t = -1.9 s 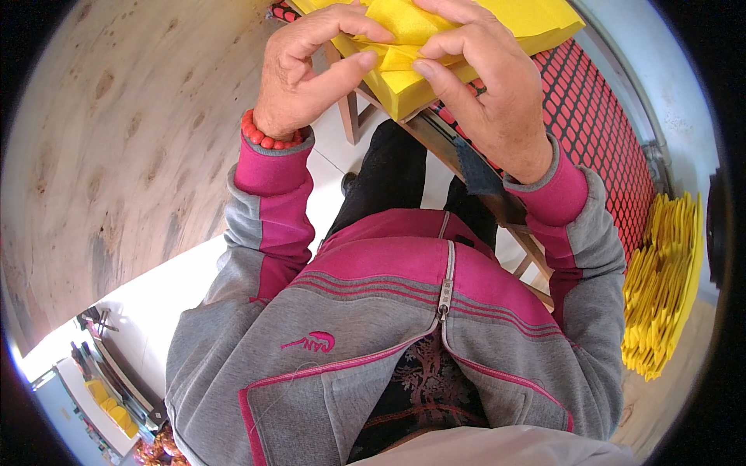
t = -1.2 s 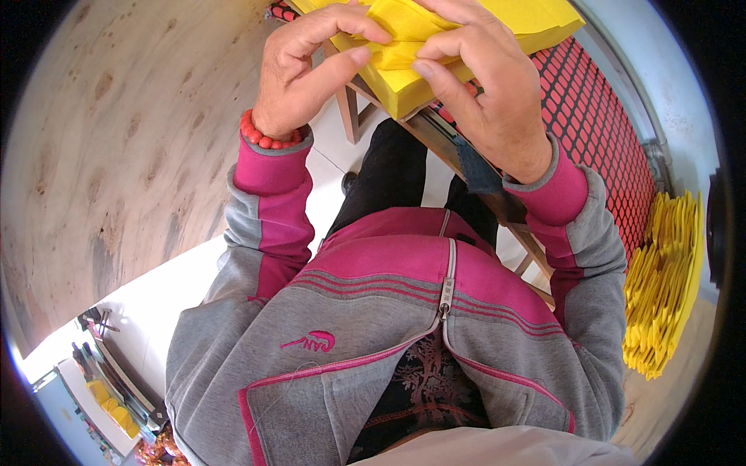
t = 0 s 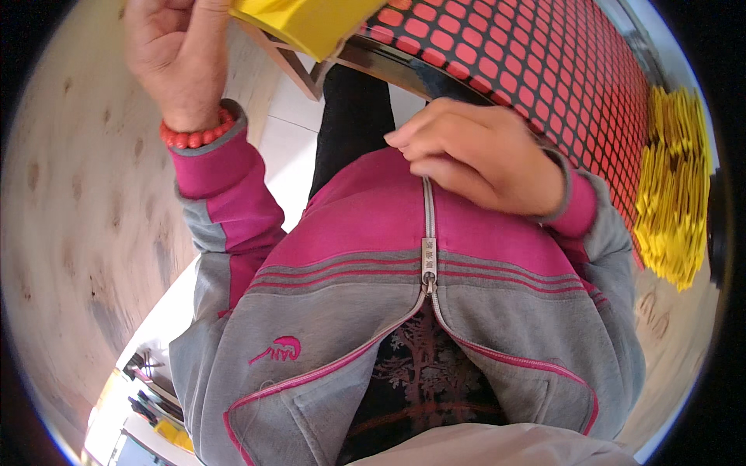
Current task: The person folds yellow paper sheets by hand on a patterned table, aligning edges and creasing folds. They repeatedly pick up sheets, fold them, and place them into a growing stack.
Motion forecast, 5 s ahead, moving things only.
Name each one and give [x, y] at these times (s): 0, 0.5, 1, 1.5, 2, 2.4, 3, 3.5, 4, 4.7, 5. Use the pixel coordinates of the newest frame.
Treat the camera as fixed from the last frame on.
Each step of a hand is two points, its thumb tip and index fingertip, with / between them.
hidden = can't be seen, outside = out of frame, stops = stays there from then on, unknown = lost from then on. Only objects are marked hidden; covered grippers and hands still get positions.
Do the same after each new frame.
bunch of yellow paper sheets: [247, 5] outside outside outside outside outside outside outside outside outside outside
left hand: outside [210, 6]/outside [195, 11]/outside [196, 11]/outside [225, 8]/outside outside outside [246, 11]/outside outside outside outside
right hand: [420, 172]/[420, 155] [450, 93]/[448, 79] [447, 90]/[443, 78] [450, 87]/[446, 66] [463, 170]/[481, 144] outside outside outside outside outside outside

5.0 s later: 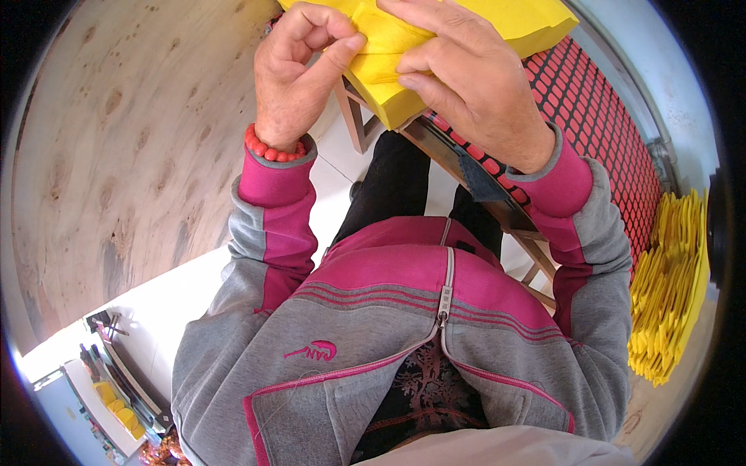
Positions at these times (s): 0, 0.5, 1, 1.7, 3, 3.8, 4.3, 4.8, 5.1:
bunch of yellow paper sheets: [387, 26] [392, 29] [395, 30] [392, 27] [394, 32] [356, 58] [414, 28] [417, 20] [412, 18]
left hand: [341, 41]/[340, 30] [345, 75]/[362, 56] [337, 71]/[356, 56] [338, 45]/[339, 37] [363, 75]/[370, 54] [326, 25]/[315, 15] [353, 56]/[377, 53] [345, 39]/[377, 33] [340, 37]/[377, 30]
right hand: [407, 73]/[418, 58] [412, 75]/[429, 61] [417, 79]/[433, 65] [405, 72]/[411, 51] [412, 75]/[424, 60] [483, 204]/[487, 190] [469, 209]/[476, 200] [438, 104]/[433, 73] [432, 96]/[430, 64]

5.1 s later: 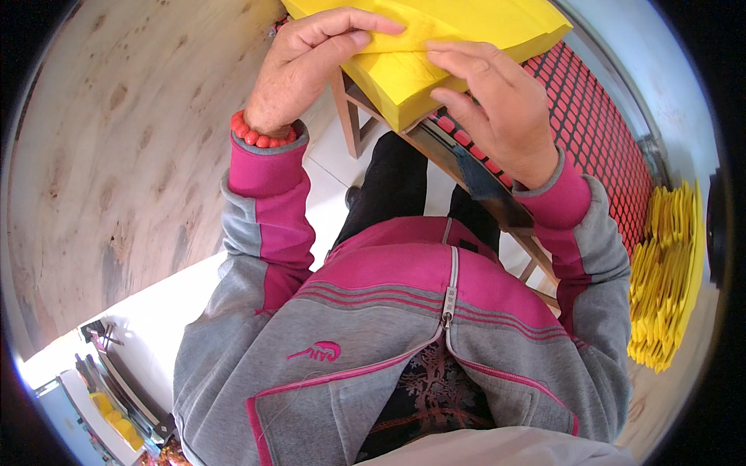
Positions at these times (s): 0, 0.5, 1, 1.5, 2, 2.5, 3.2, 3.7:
left hand: [349, 37]/[384, 31] [349, 41]/[379, 31] [360, 43]/[389, 32] [369, 66]/[390, 31] [382, 77]/[396, 41] [378, 45]/[380, 44] [399, 74]/[399, 31] [360, 59]/[370, 0]
right hand: [437, 95]/[437, 65] [436, 75]/[435, 54] [427, 79]/[420, 54] [436, 66]/[421, 46] [435, 47]/[441, 39] [459, 48]/[464, 39] [463, 63]/[474, 53] [470, 51]/[476, 49]

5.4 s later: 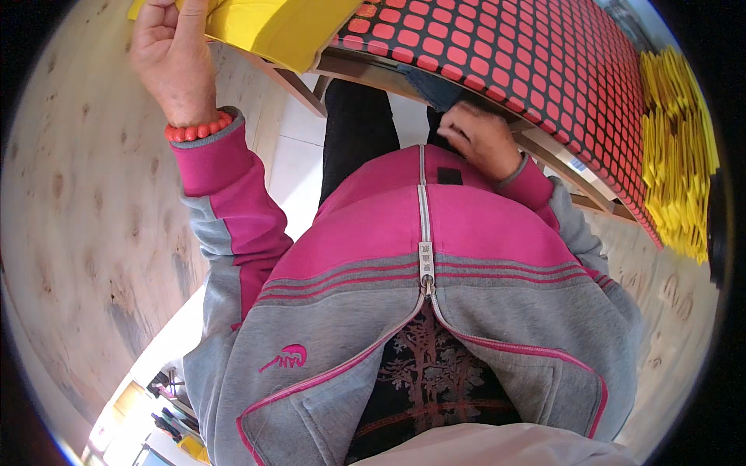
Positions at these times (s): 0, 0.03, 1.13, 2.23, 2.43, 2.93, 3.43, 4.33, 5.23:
bunch of yellow paper sheets: [227, 6] [229, 6] outside outside outside outside outside outside outside
left hand: outside outside [235, 12]/outside [240, 15]/[234, 6] [240, 15]/[233, 5] [245, 15]/[235, 5] [250, 13]/[237, 1] [237, 14]/[229, 9] [239, 9]/[235, 5]
right hand: [442, 130]/[447, 125] [444, 127]/[449, 119] [451, 101]/[452, 90] outside outside outside outside [436, 102]/[435, 74] [439, 121]/[442, 112]

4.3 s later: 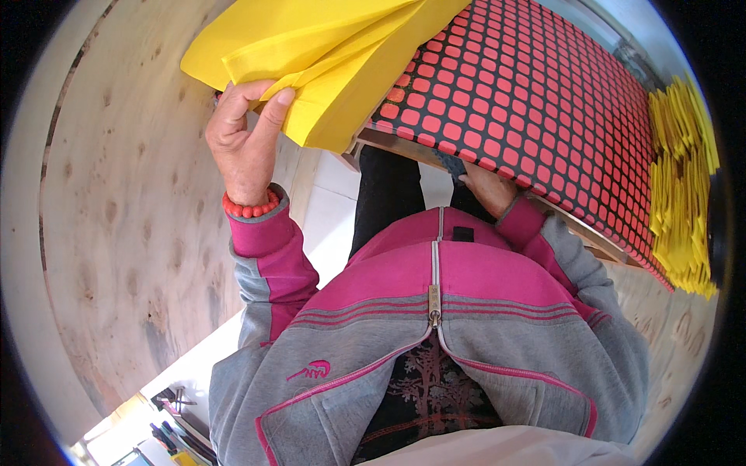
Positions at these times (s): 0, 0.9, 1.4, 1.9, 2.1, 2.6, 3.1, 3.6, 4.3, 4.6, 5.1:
bunch of yellow paper sheets: [315, 41] [315, 31] [304, 42] [298, 47] [298, 47] [295, 48] [295, 47] [292, 47] stops
left hand: [286, 96]/[279, 89] [288, 92]/[284, 87] [290, 95]/[285, 87] [292, 99]/[285, 89] [291, 98]/[285, 89] [290, 100]/[285, 88] [298, 104]/[283, 87] [297, 92]/[285, 80] stops
right hand: [459, 170]/[458, 143] [459, 190]/[462, 182] [369, 60]/[362, 42] [346, 57]/[339, 42] [345, 63]/[348, 47] [336, 65]/[345, 50] [338, 65]/[350, 51] [331, 55]/[336, 33] [334, 50]/[331, 26] [335, 41]/[332, 25] [345, 43]/[339, 41]

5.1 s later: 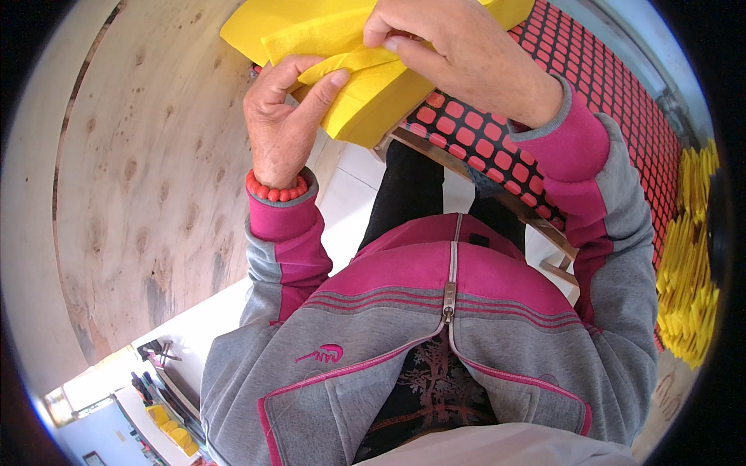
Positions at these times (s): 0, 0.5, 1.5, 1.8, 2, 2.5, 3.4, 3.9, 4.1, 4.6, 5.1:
bunch of yellow paper sheets: [336, 33] [337, 34] [339, 35] [338, 34] [337, 33] [337, 34] [344, 32] [353, 30] [353, 29] [323, 47] [360, 26]
right hand: [394, 41]/[389, 39] [392, 64]/[401, 49] [388, 58]/[397, 47] [388, 49]/[395, 40] [394, 44]/[401, 39] [396, 44]/[398, 34] [409, 41]/[416, 30] [441, 228]/[449, 215] [448, 230]/[449, 221] [494, 198]/[497, 177] [495, 184]/[498, 164]

